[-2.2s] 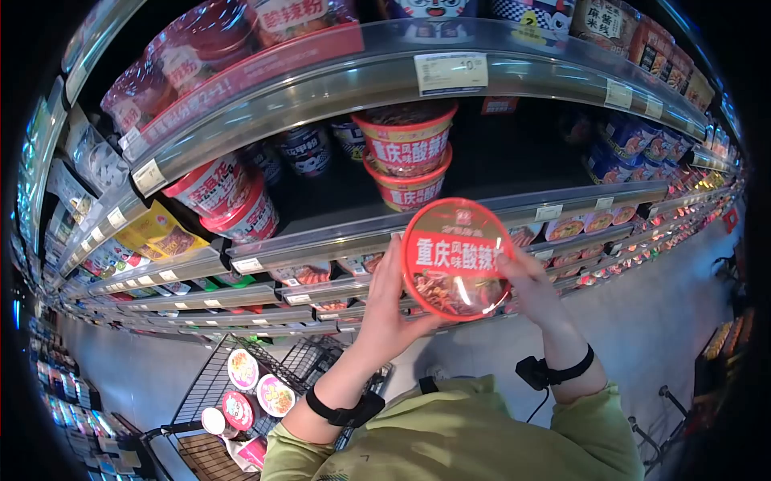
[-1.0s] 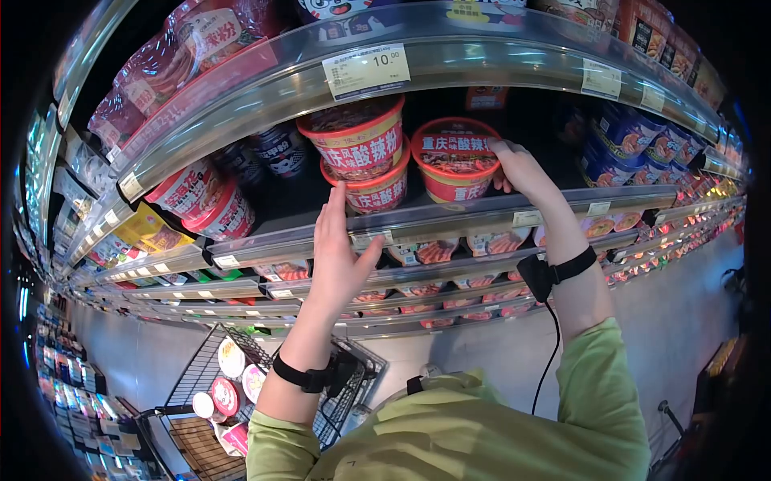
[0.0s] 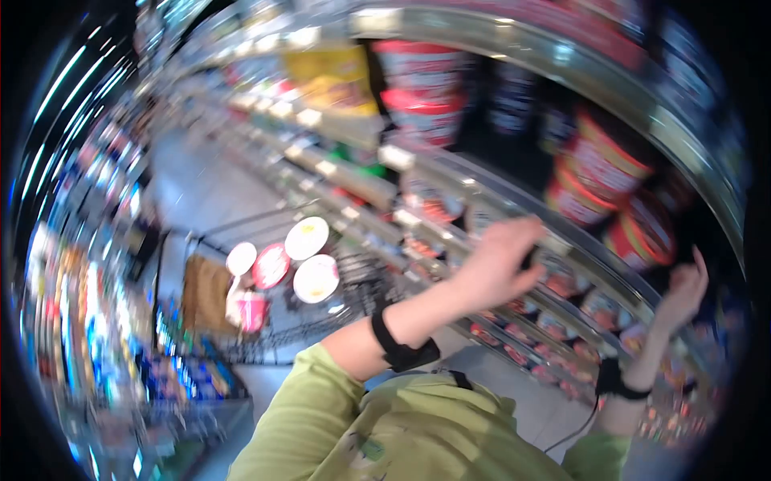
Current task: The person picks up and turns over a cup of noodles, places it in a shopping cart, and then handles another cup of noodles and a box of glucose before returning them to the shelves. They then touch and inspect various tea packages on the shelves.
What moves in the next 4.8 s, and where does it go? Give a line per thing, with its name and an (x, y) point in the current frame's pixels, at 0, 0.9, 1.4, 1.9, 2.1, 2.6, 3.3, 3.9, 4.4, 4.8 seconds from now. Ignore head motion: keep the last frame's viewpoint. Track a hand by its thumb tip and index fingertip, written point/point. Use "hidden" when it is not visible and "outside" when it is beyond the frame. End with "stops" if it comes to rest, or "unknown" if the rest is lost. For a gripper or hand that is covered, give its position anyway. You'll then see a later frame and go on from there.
red noodle cup with cartoon lid: (272, 266) (272, 266) (271, 266) (283, 269) (281, 268) (272, 257) (388, 214) (484, 160) (500, 127) (498, 125)
left hand: (533, 269)/(539, 235) (263, 322)/(262, 320) (245, 300)/(234, 294) (252, 306)/(248, 302) (248, 302)/(239, 289) (248, 276)/(241, 245) (349, 249)/(347, 183) (455, 210)/(433, 122) (468, 191)/(461, 133) (467, 202)/(474, 164)
right hand: (685, 268)/(688, 248) (309, 295)/(308, 290) (275, 281)/(274, 258) (285, 262)/(283, 251) (284, 261)/(284, 254) (284, 246)/(284, 242) (417, 204)/(425, 191) (492, 176)/(539, 140) (497, 154)/(538, 120) (478, 140)/(507, 106)

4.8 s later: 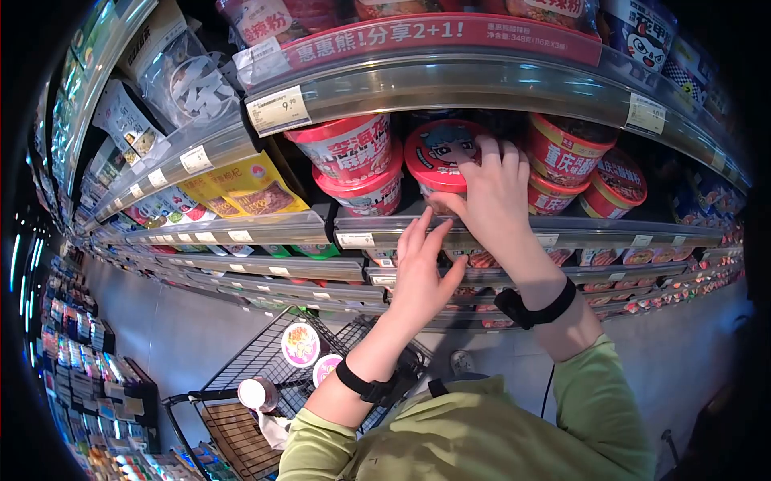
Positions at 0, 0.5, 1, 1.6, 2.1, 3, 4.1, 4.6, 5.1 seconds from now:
red noodle cup with cartoon lid: (447, 162) (432, 173) (422, 182) (429, 182) (450, 172) (425, 284) (419, 279) stops
left hand: (460, 260)/(449, 221) (439, 253)/(425, 219) (430, 259)/(422, 230) (430, 252)/(416, 217) (426, 247)/(407, 211) (449, 313)/(390, 240) (445, 321)/(374, 244) (441, 321)/(383, 251) (439, 323)/(382, 251)
right hand: (441, 193)/(456, 142) (442, 194)/(441, 155) (446, 195)/(441, 159) (463, 198)/(449, 168) (475, 170)/(475, 140) (476, 279)/(489, 255) (462, 293)/(472, 286) (456, 301)/(465, 295) unknown

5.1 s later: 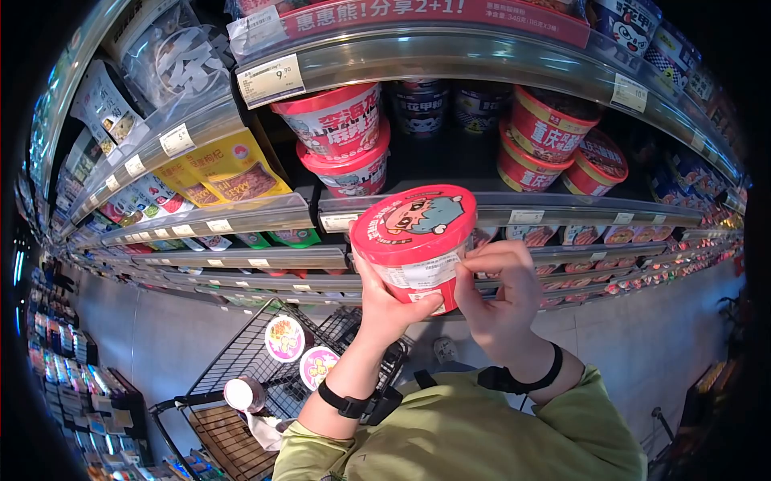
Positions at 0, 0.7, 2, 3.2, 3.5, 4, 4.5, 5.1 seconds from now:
red noodle cup with cartoon lid: (417, 248) (430, 263) (440, 145) (437, 145) (438, 157) stops
left hand: (439, 297)/(373, 228) (440, 304)/(399, 237) (415, 248)/(408, 220) (433, 224)/(410, 171) (432, 240)/(409, 186) (312, 394)/(310, 391) (280, 461)/(275, 458) (271, 453)/(266, 448)

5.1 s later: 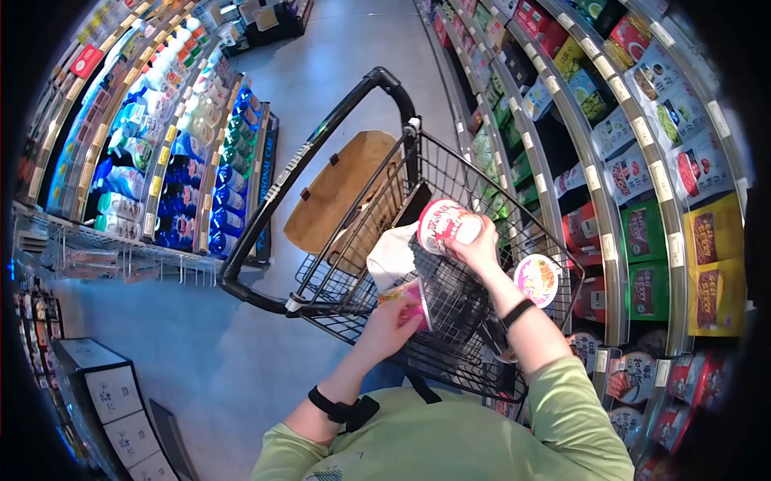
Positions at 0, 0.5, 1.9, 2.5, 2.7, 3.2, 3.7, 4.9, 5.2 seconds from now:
second red noodle cup with cartoon lid: (451, 228) (542, 292) (637, 460) (676, 463) hidden (692, 437) (692, 436) hidden hidden
left hand: (420, 319)/(416, 303) (546, 332)/(534, 296) (631, 466)/(652, 431) (653, 469)/(684, 447) unknown
right hand: (451, 243)/(482, 214) (589, 322)/(540, 316) outside/(648, 472) unknown

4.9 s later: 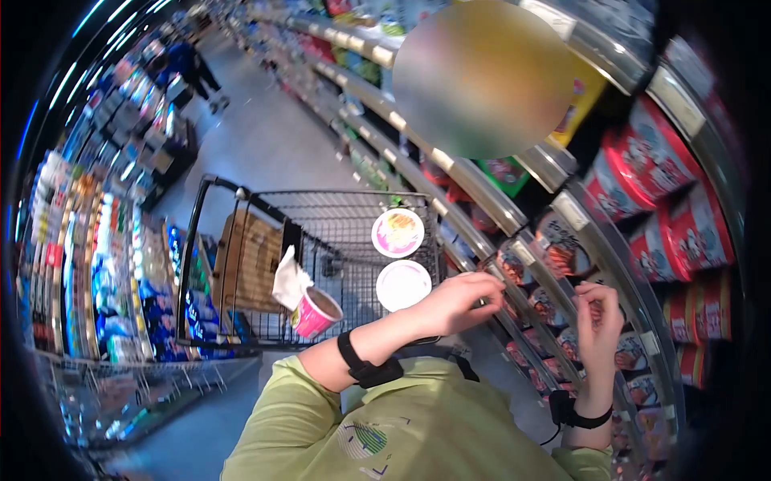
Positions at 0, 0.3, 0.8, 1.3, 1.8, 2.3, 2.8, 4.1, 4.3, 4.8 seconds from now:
pink noodle cup with white rim: (404, 286) (404, 286) (390, 289) (378, 275) (334, 257) (341, 242) (336, 233) (336, 247) (331, 251) (337, 247)
left hand: (493, 313)/(494, 305) (360, 306)/(359, 302) (304, 311)/(303, 306) (301, 303)/(300, 291) (307, 273)/(331, 248) (300, 241)/(347, 241) (332, 265)/(311, 222) (313, 256)/(332, 237) (295, 239)/(343, 245) (295, 236)/(352, 253)
right hand: (581, 303)/(587, 296) (457, 291)/(459, 282) (390, 314)/(395, 257) (372, 303)/(387, 244) (362, 265)/(383, 220) (369, 254)/(378, 220) (365, 260)/(378, 217) (381, 255)/(388, 225) (377, 259)/(383, 223) (375, 264)/(377, 224)

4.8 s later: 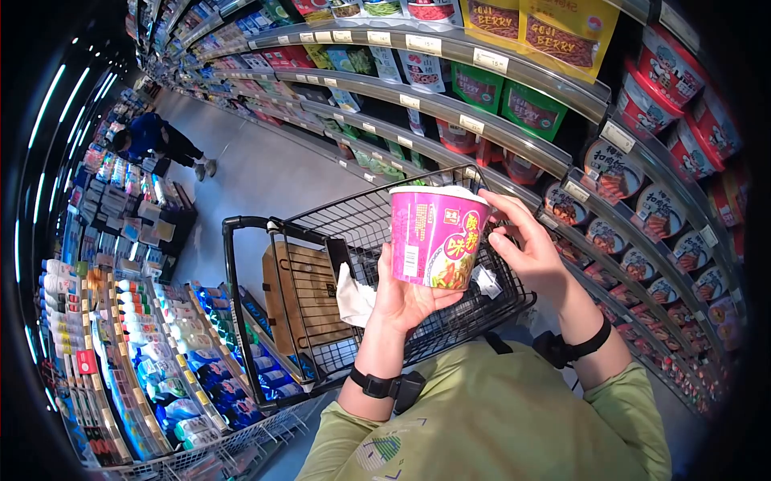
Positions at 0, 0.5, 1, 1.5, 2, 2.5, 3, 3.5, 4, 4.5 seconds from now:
pink noodle cup with white rim: (436, 237) (436, 239) (492, 235) (536, 241) (662, 271) (728, 310) (723, 317) (724, 316) (727, 324) (724, 328)
left hand: (377, 243)/(442, 241) (398, 247)/(459, 252) (492, 294)/(431, 213) (534, 293)/(487, 222) (637, 293)/(616, 248) (710, 332)/(705, 291) (705, 332)/(710, 283) (703, 341)/(707, 293) (714, 357)/(715, 296) (731, 332)/(717, 286)
right hand: (494, 238)/(482, 195) (504, 244)/(489, 201) (549, 259)/(540, 216) (576, 273)/(575, 236) (677, 317)/(695, 267) unknown

